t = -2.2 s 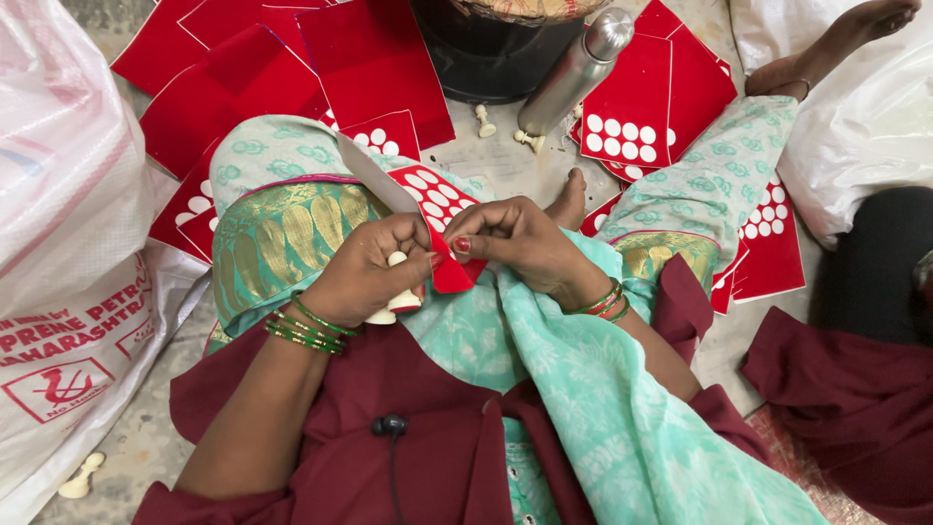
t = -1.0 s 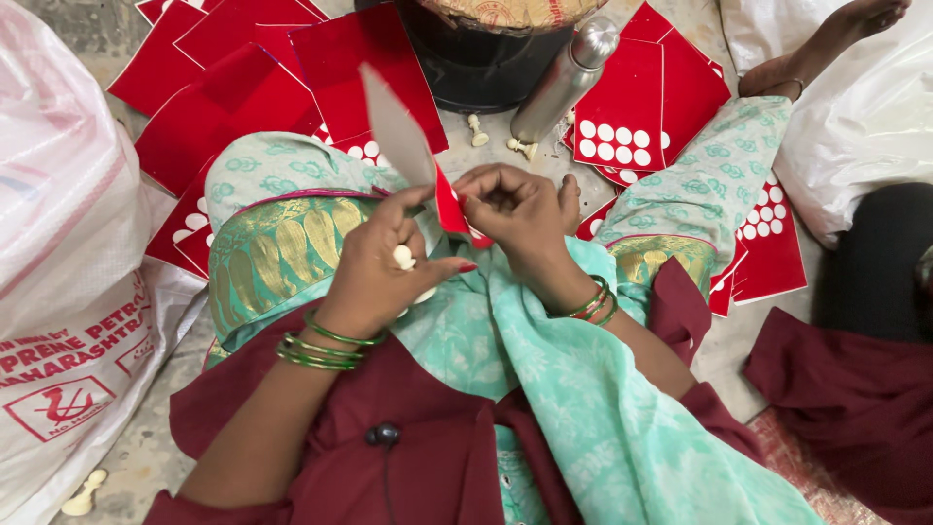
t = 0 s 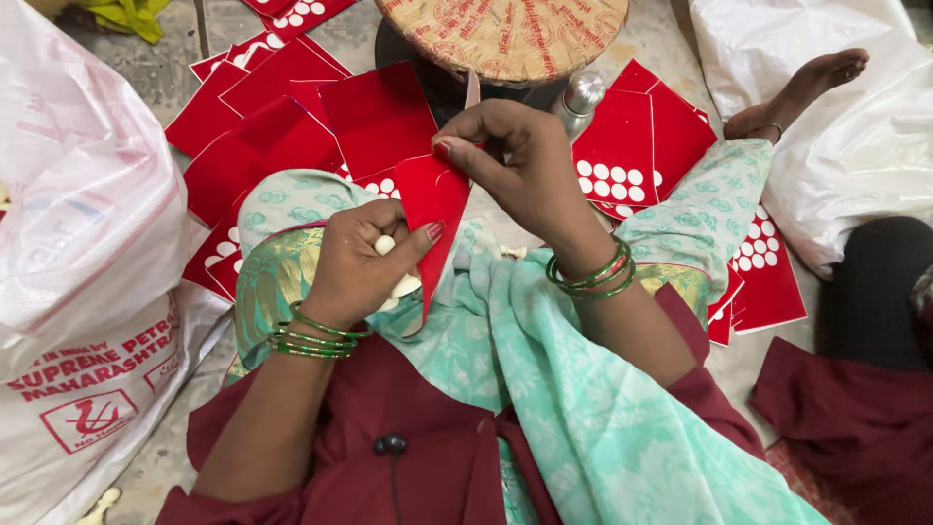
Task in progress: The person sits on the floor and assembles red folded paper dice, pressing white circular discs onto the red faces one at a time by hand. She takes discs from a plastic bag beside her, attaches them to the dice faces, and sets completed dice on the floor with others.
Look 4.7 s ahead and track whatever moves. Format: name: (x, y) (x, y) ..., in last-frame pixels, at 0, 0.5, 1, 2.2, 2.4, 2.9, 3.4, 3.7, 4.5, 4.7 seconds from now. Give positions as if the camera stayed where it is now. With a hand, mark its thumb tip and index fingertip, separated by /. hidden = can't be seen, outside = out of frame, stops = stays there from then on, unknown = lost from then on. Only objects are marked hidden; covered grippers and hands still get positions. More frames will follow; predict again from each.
red felt sticker sheet: (434, 216) (457, 271) (444, 287) (457, 289) (451, 261) (408, 179) (413, 176) (410, 176) (389, 174) (400, 175)
pair of cream chess pieces: (394, 265) (401, 277) (387, 291) (395, 291) (388, 284) (381, 237) (391, 238) (389, 241) (394, 252) (389, 256)
left hand: (434, 234)/(410, 253) (439, 247)/(423, 258) (419, 251)/(406, 266) (426, 261)/(394, 275) (413, 232)/(387, 247) (374, 192)/(368, 207) (383, 194)/(377, 216) (381, 195)/(381, 210) (379, 194)/(379, 199) (380, 192)/(378, 187)
right hand: (445, 147)/(446, 143) (406, 192)/(403, 196) (437, 245)/(419, 225) (455, 240)/(447, 231) (472, 199)/(471, 192) (411, 268)/(406, 279) (409, 278)/(400, 274) (407, 285)/(394, 270) (412, 266)/(416, 258) (440, 249)/(445, 212)

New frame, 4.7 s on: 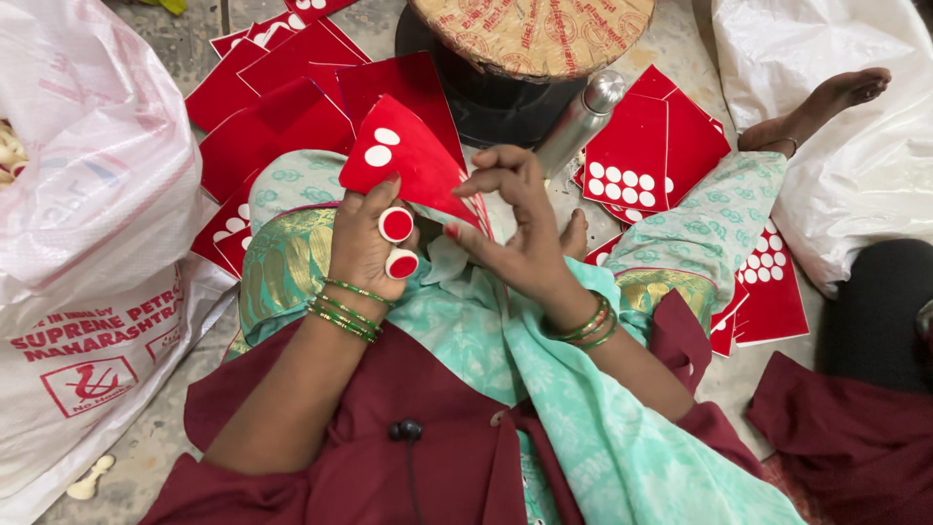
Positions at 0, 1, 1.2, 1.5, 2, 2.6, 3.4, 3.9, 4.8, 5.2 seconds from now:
red felt sticker sheet: (415, 163) (413, 181) (422, 144) (427, 146) (413, 156) (425, 149) (426, 159) (438, 187) (434, 124) (445, 164)
pair of cream chess pieces: (398, 244) outside hidden hidden hidden hidden hidden hidden hidden hidden
pair of cream chess pieces: hidden hidden hidden hidden hidden outside outside (500, 123) (366, 178) (348, 207)
left hand: (394, 179)/(392, 174) outside (170, 144)/(205, 136) (416, 168)/(416, 151) (378, 152)/(363, 139) (400, 149)/(399, 140) (410, 157)/(397, 144) (409, 179)/(416, 144) (390, 170)/(412, 154) (383, 190)/(393, 190)
right hand: (451, 239)/(459, 202) (482, 214)/(479, 195) (498, 197)/(501, 186) (433, 246)/(426, 220) (579, 9)/outside outside outside (502, 130)/(514, 111) (412, 199)/(415, 164) (495, 122)/(498, 108)

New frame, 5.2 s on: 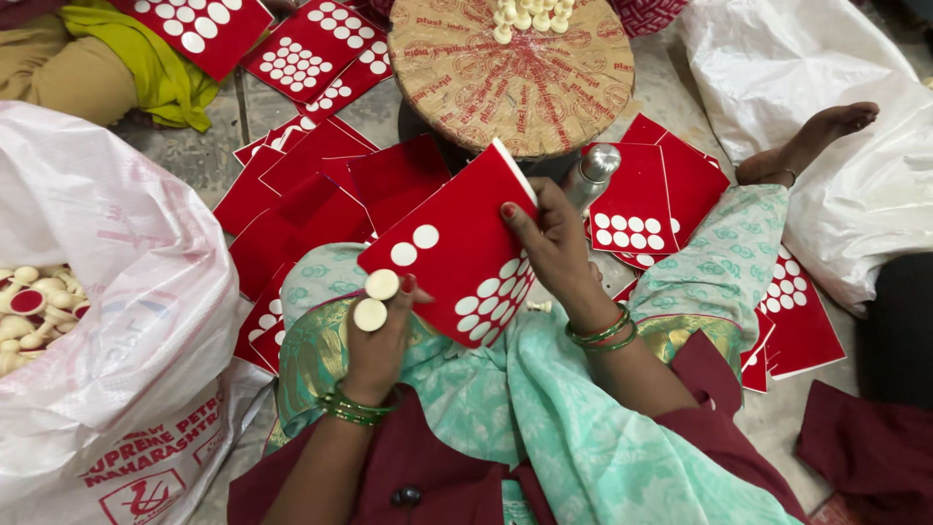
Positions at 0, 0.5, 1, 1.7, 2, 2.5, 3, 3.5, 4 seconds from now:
red felt sticker sheet: (464, 248) (442, 261) (424, 314) (427, 327) (433, 328) (432, 294) (434, 271) (441, 298) (448, 322)
pair of cream chess pieces: (376, 299) (335, 289) (345, 301) (351, 303) (355, 309) (376, 322) (385, 324) (388, 331) (380, 346)
red felt disc: hidden hidden hidden hidden (422, 287) (418, 298) (400, 307) (403, 314) (394, 333)
left hand: (408, 280)/(416, 276) (392, 277)/(377, 258) (400, 290)/(391, 276) (402, 292)/(390, 280) (407, 298)/(392, 289) (417, 310)/(401, 305) (421, 314)/(406, 305) (424, 321)/(410, 297) (430, 330)/(408, 322)
right hand: (507, 204)/(507, 189) (460, 221)/(462, 190) (416, 298)/(414, 258) (420, 300)/(410, 270) (429, 290)/(417, 275) (438, 300)/(448, 299) (411, 320)/(411, 321) (425, 334)/(410, 299) (449, 255)/(430, 257)

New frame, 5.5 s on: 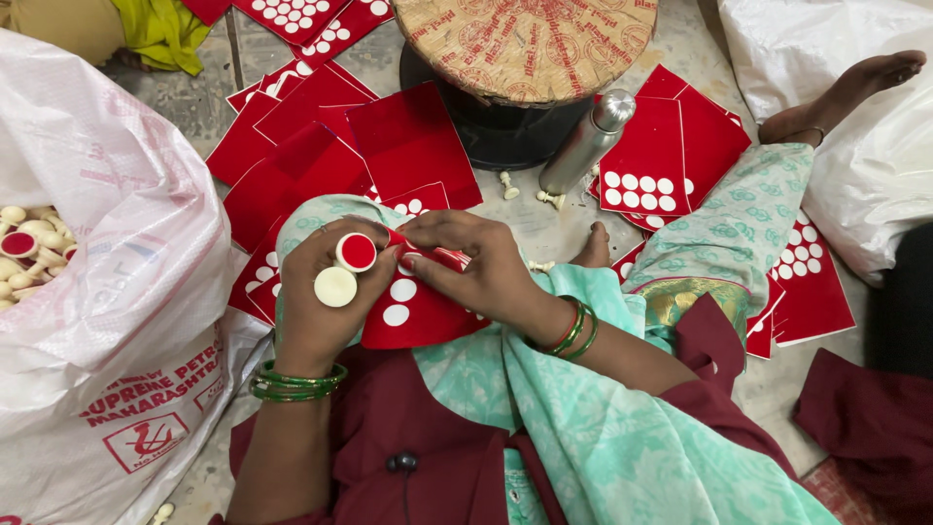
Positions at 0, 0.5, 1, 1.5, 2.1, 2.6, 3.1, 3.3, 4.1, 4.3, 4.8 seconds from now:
red felt sticker sheet: (426, 299) (430, 300) (424, 267) (433, 245) (435, 261) (458, 281) (466, 280) (464, 284) (445, 240) (447, 245) (448, 232)
pair of cream chess pieces: (345, 270) (356, 271) (374, 254) (398, 255) (397, 261) (426, 296) (142, 246) outside hidden hidden hidden
red felt disc: (357, 251) (369, 251) (386, 235) (406, 235) (406, 241) (443, 278) (146, 220) hidden hidden hidden hidden
red felt disc: hidden hidden (434, 255) (392, 271) (392, 277) (414, 311) (129, 271) hidden hidden hidden hidden
left hand: (396, 256)/(384, 246) (404, 256)/(389, 252) (402, 254)/(389, 235) (419, 257)/(396, 240) (413, 262)/(402, 244) (444, 288)/(440, 257) (171, 228)/(181, 225) outside (409, 220)/(409, 199) (408, 228)/(404, 208) (422, 230)/(383, 178)
right hand: (415, 263)/(410, 236) (432, 249)/(417, 236) (437, 261)/(442, 256) (409, 276)/(402, 290) (412, 311)/(396, 273) (460, 217)/(438, 192) (486, 192)/(488, 211) (485, 192)/(487, 212) (551, 30)/(567, 6) outside outside

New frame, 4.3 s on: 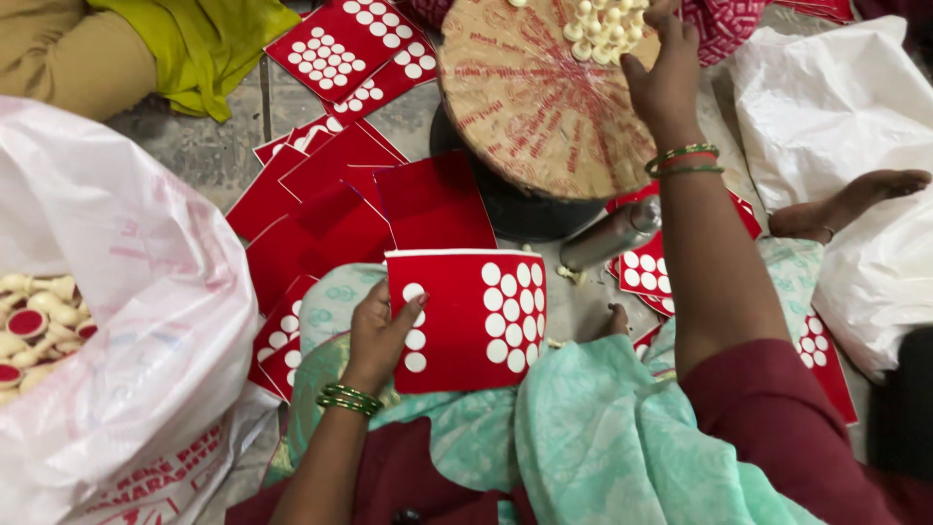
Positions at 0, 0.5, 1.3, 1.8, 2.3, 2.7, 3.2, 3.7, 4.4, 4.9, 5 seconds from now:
red felt sticker sheet: (466, 321) (467, 305) (470, 309) (467, 306) (465, 307) (469, 308) (469, 305) (486, 319) (494, 376) stops
pair of cream chess pieces: hidden (633, 55) (612, 56) hidden hidden hidden (578, 106) (424, 292) (441, 309) (422, 325) (422, 327)
left hand: (425, 296)/(422, 275) (440, 301)/(404, 244) (432, 295)/(432, 276) (427, 282)/(428, 272) (425, 280)/(427, 272) (426, 279)/(428, 272) (418, 263)/(429, 264) (400, 293)/(427, 295) (441, 325)/(449, 306) (445, 330)/(459, 320) (445, 333)/(458, 329)
right hand: (624, 61)/(649, 19) (630, 65)/(626, 52) (595, 77)/(596, 67) (591, 82)/(592, 80) (599, 68)/(601, 64) (596, 80)/(602, 73) (563, 107)/(566, 100) (426, 344)/(422, 324) (463, 342)/(476, 316) (474, 353)/(480, 323) (492, 331)/(505, 285)

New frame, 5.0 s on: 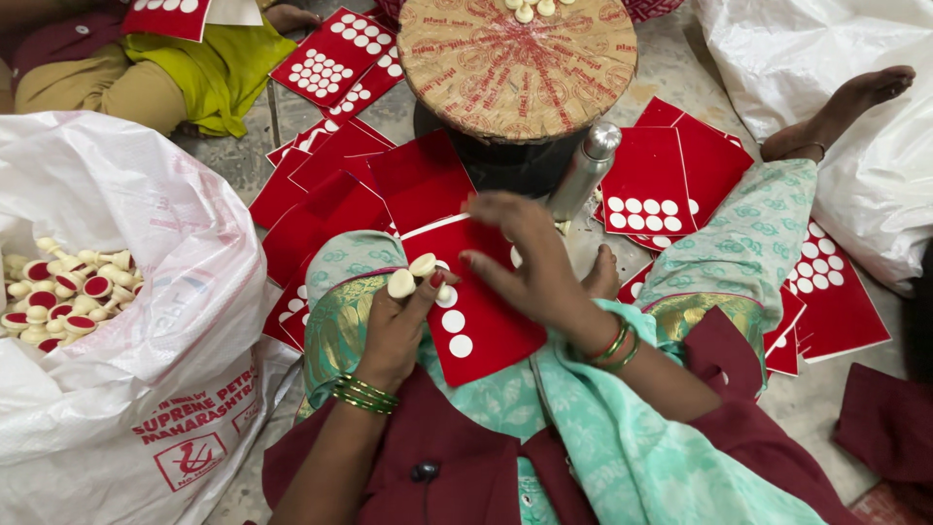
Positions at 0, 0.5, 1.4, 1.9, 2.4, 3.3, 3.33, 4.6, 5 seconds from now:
red felt sticker sheet: (474, 299) (489, 201) (455, 218) (468, 289) (478, 301) (472, 275) (472, 272) (480, 241) (474, 238)
pair of cream chess pieces: (415, 277) (340, 283) (381, 283) (397, 296) (407, 297) (420, 311) stops
red felt disc: hidden hidden hidden hidden hidden (465, 265) (465, 262) (441, 298) (436, 294)
left hand: (435, 279)/(450, 279) (394, 267)/(385, 243) (425, 265)/(405, 270) (433, 286)/(417, 288) (441, 291)/(426, 285) (447, 310)/(427, 304) (447, 308)/(426, 304) (456, 308)/(435, 302) (454, 304)/(432, 298)
right hand: (467, 261)/(470, 215) (548, 145)/(550, 155) (442, 284)/(438, 228) (454, 289)/(445, 253) (460, 290)/(449, 265) (473, 274)/(471, 264) (474, 270)/(473, 261) (458, 312)/(456, 301) (457, 330)/(447, 305)

